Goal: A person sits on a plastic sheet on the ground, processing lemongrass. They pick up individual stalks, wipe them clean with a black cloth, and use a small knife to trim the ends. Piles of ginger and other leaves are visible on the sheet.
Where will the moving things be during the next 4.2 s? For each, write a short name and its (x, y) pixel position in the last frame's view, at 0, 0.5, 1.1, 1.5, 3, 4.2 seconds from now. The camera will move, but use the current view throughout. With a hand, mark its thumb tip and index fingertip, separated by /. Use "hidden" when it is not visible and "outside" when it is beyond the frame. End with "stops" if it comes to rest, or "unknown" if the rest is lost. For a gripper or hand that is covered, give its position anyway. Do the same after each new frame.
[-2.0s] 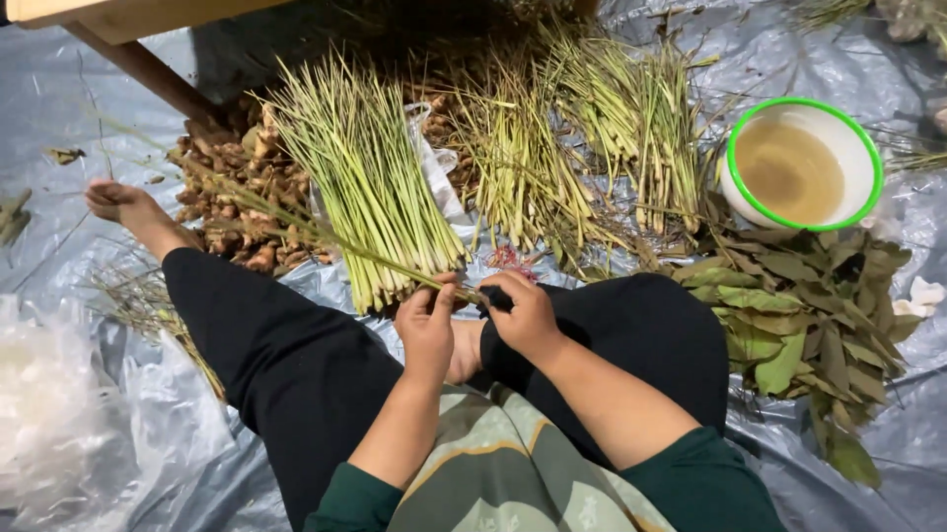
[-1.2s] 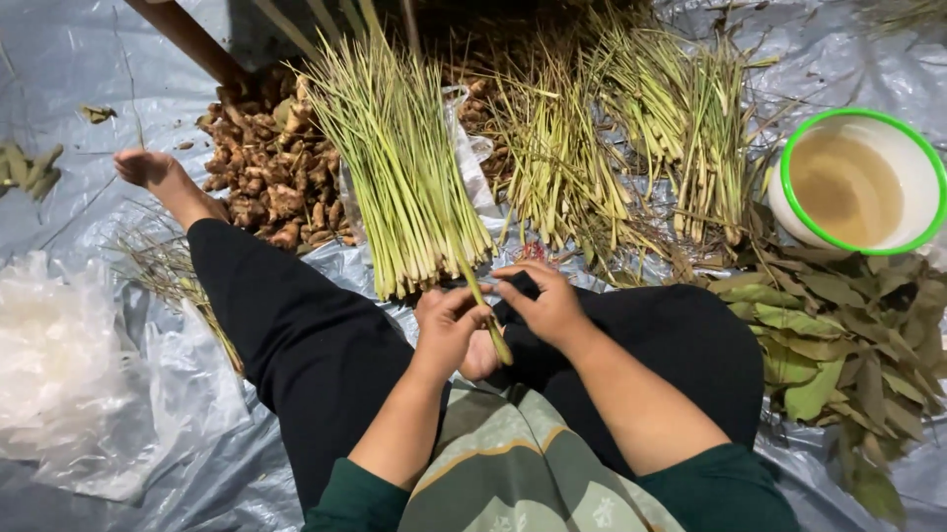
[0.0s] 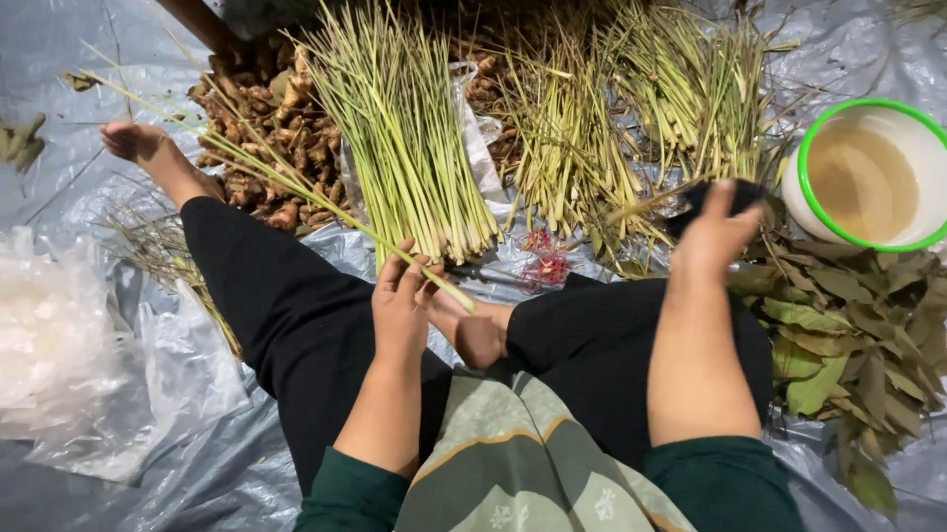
black cloth: (710, 204) (473, 312) (472, 319) (474, 285) (480, 291) (628, 197)
lemongrass stalk: (318, 199) (436, 221) (333, 182) (371, 204) (517, 176) (577, 261)
left hand: (416, 267)/(411, 244) (469, 277)/(460, 258) (425, 272)/(411, 252) (443, 277)/(436, 257) (492, 321)/(491, 349) (466, 396)/(465, 416)
right hand: (719, 180)/(727, 188) (467, 309)/(469, 300) (473, 297)/(473, 326) (474, 260)/(475, 286) (486, 291)/(479, 288) (648, 187)/(632, 178)

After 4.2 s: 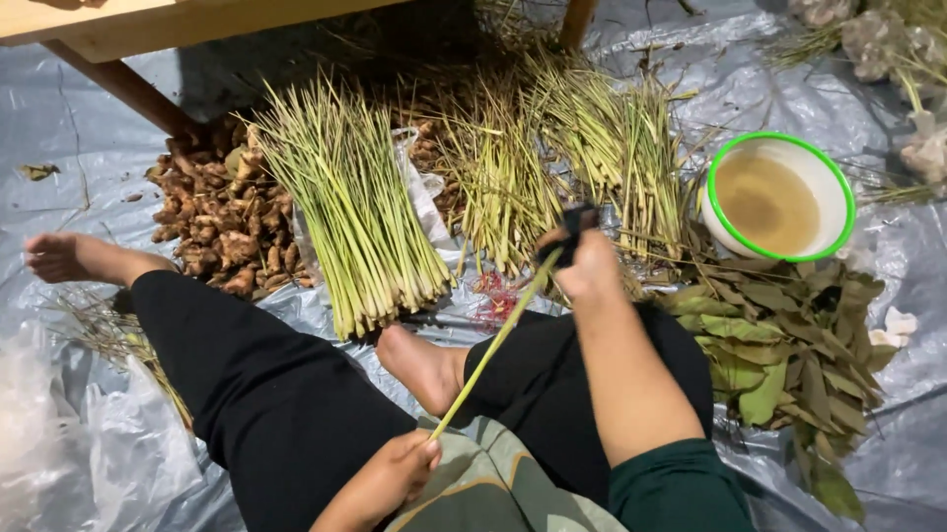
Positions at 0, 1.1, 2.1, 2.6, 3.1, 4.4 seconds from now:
black cloth: (567, 236) (492, 346) (516, 319) (631, 239) (525, 325) (502, 321)
lemongrass stalk: (525, 299) (464, 360) (478, 340) (456, 293) (501, 284) (492, 278)
left hand: (431, 442)/(432, 462) (388, 464)/(406, 478) (396, 469)/(399, 464) (411, 439)/(419, 432) (445, 430)/(449, 425) (450, 410)/(452, 400)
right hand: (583, 226)/(568, 220) (484, 326)/(478, 324) (510, 292)/(501, 296) (623, 235)/(626, 223) (502, 319)/(489, 309) (491, 328)/(490, 311)

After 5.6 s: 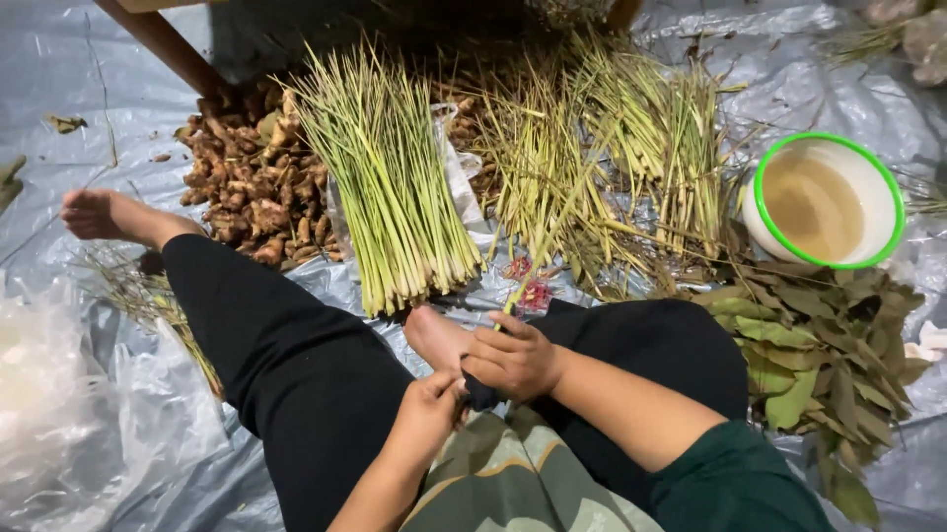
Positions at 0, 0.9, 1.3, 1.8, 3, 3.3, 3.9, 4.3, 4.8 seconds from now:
black cloth: (482, 387) (680, 200) (454, 362) (488, 389) (491, 372) (491, 370) (531, 305) (666, 197) (669, 195)
lemongrass stalk: (533, 266) (385, 319) (399, 283) (217, 275) hidden hidden hidden hidden hidden
left hand: (459, 388)/(475, 389) (398, 388)/(406, 377) (445, 344)/(446, 336) (298, 308)/(291, 288) (482, 251)/(479, 227) (482, 250)/(476, 226) (480, 246)/(480, 238) (522, 346)/(531, 323) (508, 355)/(515, 339)
right hand: (476, 367)/(466, 356) (676, 196)/(681, 199) (451, 370)/(448, 363) (487, 388)/(481, 378) (491, 362)/(483, 362) (491, 366)/(483, 365) (534, 313)/(533, 290) (660, 201)/(661, 197) (664, 207)/(666, 200)

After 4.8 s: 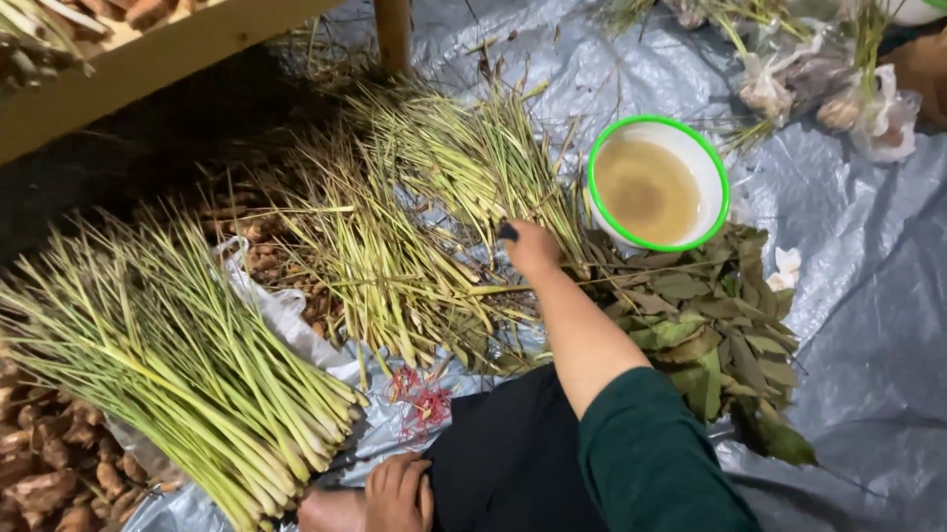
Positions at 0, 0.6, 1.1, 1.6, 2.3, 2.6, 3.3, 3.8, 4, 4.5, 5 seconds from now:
black cloth: (506, 232) (515, 262) (462, 404) (427, 499) (415, 471) (419, 469) (442, 447) (491, 330) (478, 367) (379, 522) (405, 422)
thin lemongrass stalk: (481, 185) (457, 195) (383, 259) (289, 440) (362, 450) (340, 453) outside outside outside (265, 474) (286, 477)
left hand: (428, 485)/(426, 465) (426, 483)/(427, 468) (413, 464)/(413, 456) (381, 499)/(372, 484) (406, 489)/(400, 479) (394, 495)/(391, 493) (301, 513)/(300, 516) (267, 525)/(264, 520) (303, 518)/(297, 505) (354, 503)/(351, 496) (324, 505)/(325, 497)
right hand: (507, 246)/(505, 236) (494, 246)/(492, 250) (450, 423)/(448, 414) (412, 507)/(418, 508) (406, 480)/(392, 479) (409, 473)/(403, 471) (433, 416)/(432, 432) (511, 301)/(520, 291) (482, 348)/(480, 338) (381, 521)/(371, 509) (407, 395)/(394, 405)

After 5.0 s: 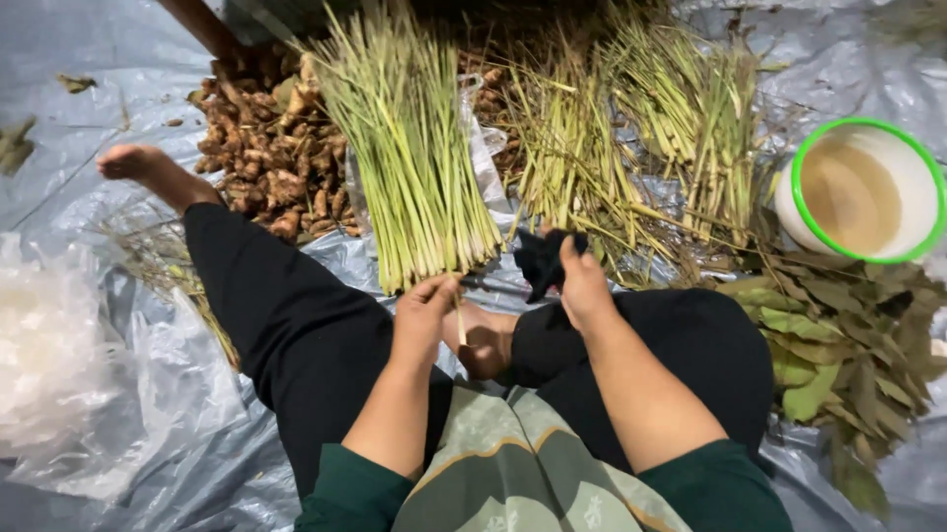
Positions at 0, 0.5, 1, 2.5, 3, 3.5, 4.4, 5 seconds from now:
black cloth: (545, 260) (567, 267) (762, 238) (594, 244) (479, 324) (500, 293) (785, 225) (702, 234)
thin lemongrass stalk: (447, 244) (548, 289) (500, 257) (390, 216) (402, 225) (504, 253) (546, 306) (429, 209)
left hand: (456, 284)/(458, 280) (526, 341)/(525, 339) (473, 311)/(471, 307) (452, 271)/(448, 270) (459, 278)/(458, 280) (495, 308)/(494, 305) (494, 349)/(500, 350) (452, 257)/(442, 248)
right hand: (562, 236)/(540, 245) (575, 241)/(564, 251) (814, 229)/(800, 245) (589, 252)/(595, 245) (478, 332)/(468, 324) (495, 278)/(488, 292) (830, 211)/(821, 206) (746, 206)/(734, 202)

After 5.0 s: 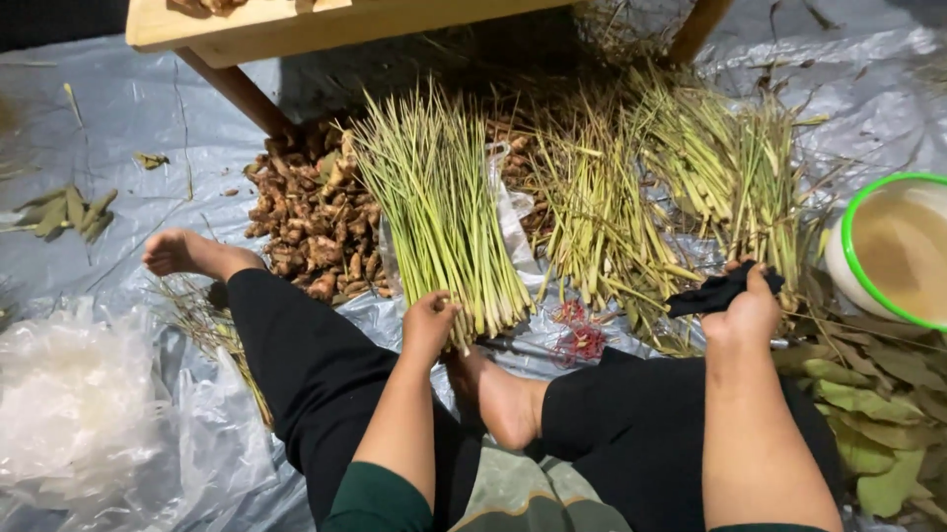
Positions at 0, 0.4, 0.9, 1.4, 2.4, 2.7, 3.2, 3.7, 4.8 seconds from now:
black cloth: (718, 291) (698, 294) (667, 296) (650, 256) (661, 231) (766, 228) (726, 225) (751, 228) (630, 314)
lemongrass stalk: hidden hidden hidden hidden hidden hidden (732, 178) (808, 145) (632, 182)
left hand: (458, 307)/(450, 297) (452, 289)/(437, 274) (499, 314)/(491, 295) (529, 375)/(531, 346) (504, 379)/(515, 367) (506, 379)/(517, 367) (506, 378)/(517, 368) (510, 373)/(520, 366) (512, 355)/(519, 349)
right hand: (764, 265)/(750, 260) (735, 262)/(725, 258) (691, 256)/(688, 264) (654, 275)/(645, 250) (662, 237)/(661, 219) (753, 234)/(757, 236) (720, 233)/(719, 225) (765, 186)/(756, 175) (604, 281)/(614, 278)

